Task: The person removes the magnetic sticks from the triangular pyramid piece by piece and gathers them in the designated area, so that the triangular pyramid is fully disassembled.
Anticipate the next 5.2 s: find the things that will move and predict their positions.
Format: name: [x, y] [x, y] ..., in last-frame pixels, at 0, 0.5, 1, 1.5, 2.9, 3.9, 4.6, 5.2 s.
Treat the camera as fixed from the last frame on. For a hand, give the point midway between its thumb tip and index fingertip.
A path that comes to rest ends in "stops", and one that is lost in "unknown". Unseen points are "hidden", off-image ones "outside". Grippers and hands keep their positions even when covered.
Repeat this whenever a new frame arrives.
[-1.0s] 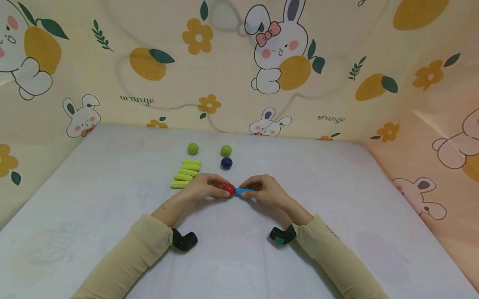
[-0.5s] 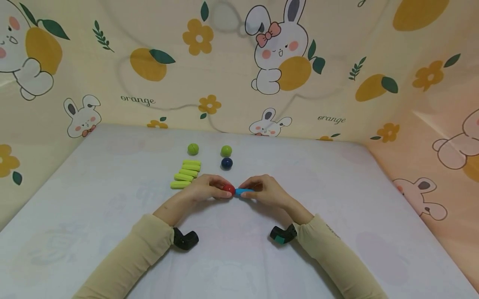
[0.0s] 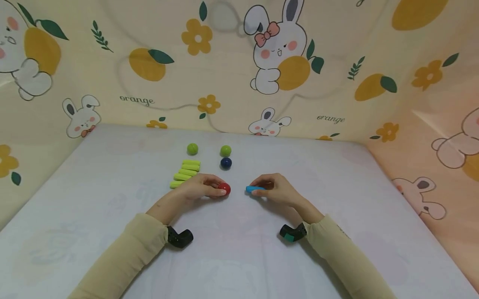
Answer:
red magnetic ball: [225, 189] [226, 190] [234, 181] [245, 171] [256, 165] stops
blue magnetic stick: [255, 190] [258, 191] [262, 191] [271, 191] [272, 192] [272, 192] [270, 191] [265, 191]
left hand: [230, 188] [232, 189] [239, 181] [250, 171] [260, 164] [260, 167] [254, 178] [248, 180]
right hand: [255, 190] [257, 191] [263, 191] [271, 191] [273, 192] [273, 191] [270, 190] [266, 190]

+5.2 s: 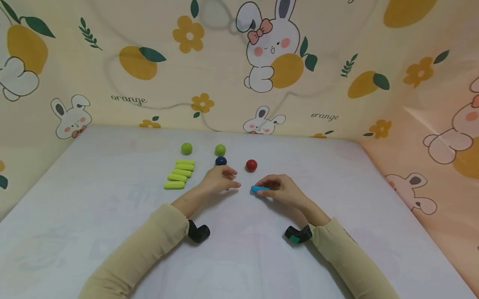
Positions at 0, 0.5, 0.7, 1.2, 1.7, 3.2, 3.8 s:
blue magnetic stick: [260, 189] [253, 189] [249, 188] [239, 189] [238, 190] [239, 190] [231, 188]
left hand: [243, 179] [235, 180] [233, 180] [228, 183] [228, 184] [242, 190] [235, 188]
right hand: [261, 189] [255, 187] [250, 187] [240, 189] [238, 190] [260, 188] [259, 187]

